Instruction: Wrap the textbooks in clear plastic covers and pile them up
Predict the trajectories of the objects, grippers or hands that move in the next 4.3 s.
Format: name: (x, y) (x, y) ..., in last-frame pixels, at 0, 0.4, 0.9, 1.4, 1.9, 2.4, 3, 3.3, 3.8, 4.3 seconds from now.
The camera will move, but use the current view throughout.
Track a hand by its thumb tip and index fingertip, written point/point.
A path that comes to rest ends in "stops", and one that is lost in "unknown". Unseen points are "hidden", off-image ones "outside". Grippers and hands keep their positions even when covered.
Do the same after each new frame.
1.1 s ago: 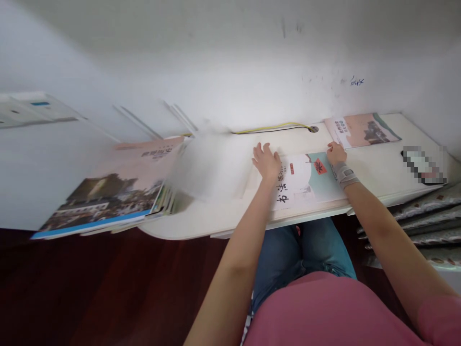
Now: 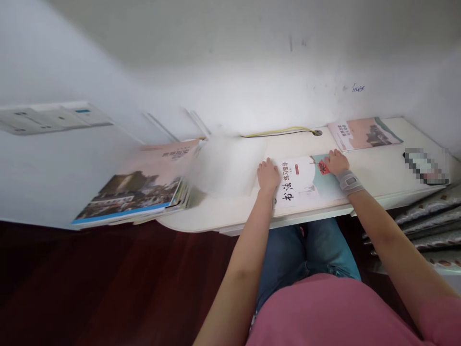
left hand: (275, 167)/(269, 159) (267, 159)/(260, 153) (265, 153)/(266, 156) (268, 150)/(269, 147) (270, 155)/(269, 151) (267, 154)/(267, 151) (270, 156)/(270, 155) (271, 157)/(265, 160) (272, 162)/(266, 163) (309, 164)/(302, 157)
right hand: (327, 158)/(329, 153) (336, 152)/(335, 146) (336, 150)/(335, 143) (334, 151)/(330, 146) (334, 150)/(331, 147) (332, 149)/(332, 146) (333, 148)/(334, 147) (331, 146)/(338, 150) (329, 150)/(335, 156) (330, 152)/(333, 158)

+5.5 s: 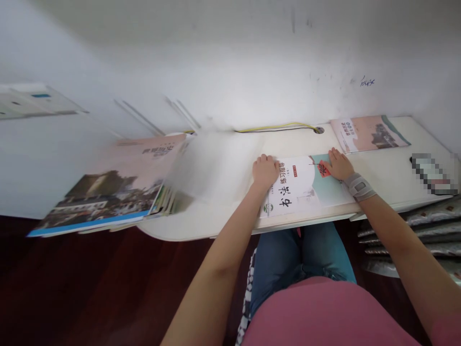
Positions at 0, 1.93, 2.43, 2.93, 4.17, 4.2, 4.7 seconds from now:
white and teal calligraphy textbook: (305, 185) hidden hidden hidden (369, 133) stops
clear plastic cover sheet: (212, 167) (212, 167) (212, 167) (212, 167) (217, 171) (217, 165) (266, 102)
right hand: (323, 162)/(329, 151) (347, 178)/(344, 169) (347, 177)/(343, 169) (348, 178)/(345, 169) (316, 180)/(318, 166) (307, 185)/(310, 168) (346, 171)/(345, 156)

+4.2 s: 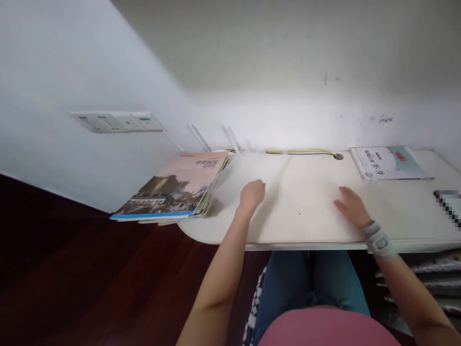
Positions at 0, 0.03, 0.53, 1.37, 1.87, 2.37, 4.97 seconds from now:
clear plastic cover sheet: (249, 185) (251, 180) (300, 135) (304, 199) (326, 196) stops
left hand: (272, 182)/(269, 187) (274, 181)/(272, 185) (256, 179)/(260, 178) (258, 206)/(254, 201) (220, 191)/(220, 183) unknown
right hand: (335, 202)/(338, 189) (326, 206)/(330, 190) (366, 196)/(366, 182) (357, 227)/(357, 211) (371, 212)/(371, 199) (367, 215)/(368, 204) (367, 213)/(367, 203)

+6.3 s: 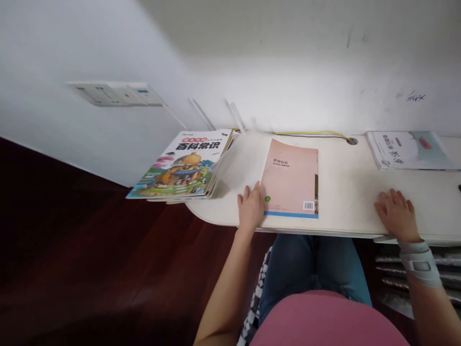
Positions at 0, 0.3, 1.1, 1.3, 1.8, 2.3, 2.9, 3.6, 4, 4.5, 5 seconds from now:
pink history textbook with blue stripe: (291, 180) (293, 183) (293, 181) (293, 181) (294, 180) (294, 180) (311, 184) stops
left hand: (259, 195)/(258, 184) (263, 194)/(260, 185) (262, 192)/(259, 185) (266, 196)/(261, 186) (276, 203)/(268, 194) (314, 210)/(309, 189) (356, 227)/(354, 207) (358, 232)/(358, 212) (363, 237)/(363, 216) (365, 232)/(363, 218) (352, 188)/(354, 183)
right hand: (378, 204)/(380, 193) (327, 215)/(325, 200) (309, 217)/(311, 200) (311, 216)/(310, 200) (312, 216)/(311, 200) (325, 208)/(324, 190) (359, 223)/(363, 205) (358, 227)/(362, 206) (358, 225)/(365, 203) (357, 226)/(363, 203) (355, 227)/(361, 204)

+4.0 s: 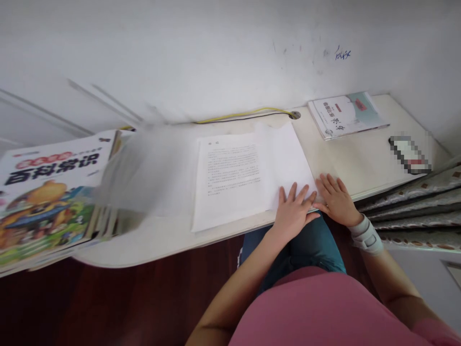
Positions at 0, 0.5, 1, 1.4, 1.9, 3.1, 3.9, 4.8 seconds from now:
pink history textbook with blue stripe: (258, 176) (259, 177) (260, 174) (260, 175) (259, 176) (260, 175) (263, 174) (268, 173)
left hand: (318, 214)/(315, 193) (318, 210)/(315, 195) (301, 169)/(303, 162) (303, 169)/(304, 156) (298, 149)/(297, 137) (298, 144)/(301, 137) (290, 202)/(281, 179) (286, 185)/(275, 164)
right hand: (313, 204)/(316, 180) (312, 205)/(313, 181) (310, 207)/(312, 182) (310, 208)/(307, 188) (309, 209)/(307, 187) (310, 207)/(308, 186) (325, 184)/(324, 170) (324, 184)/(325, 170)

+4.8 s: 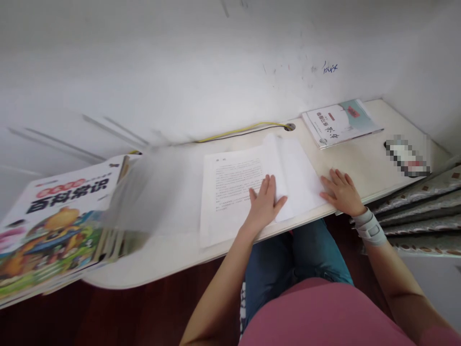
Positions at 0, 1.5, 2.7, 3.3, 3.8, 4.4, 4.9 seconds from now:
left hand: (284, 197)/(272, 176) (287, 222)/(293, 201) (293, 216)/(299, 206) (292, 175)/(284, 158) (294, 176)/(290, 167) (300, 176)/(295, 166) (312, 194)/(302, 175)

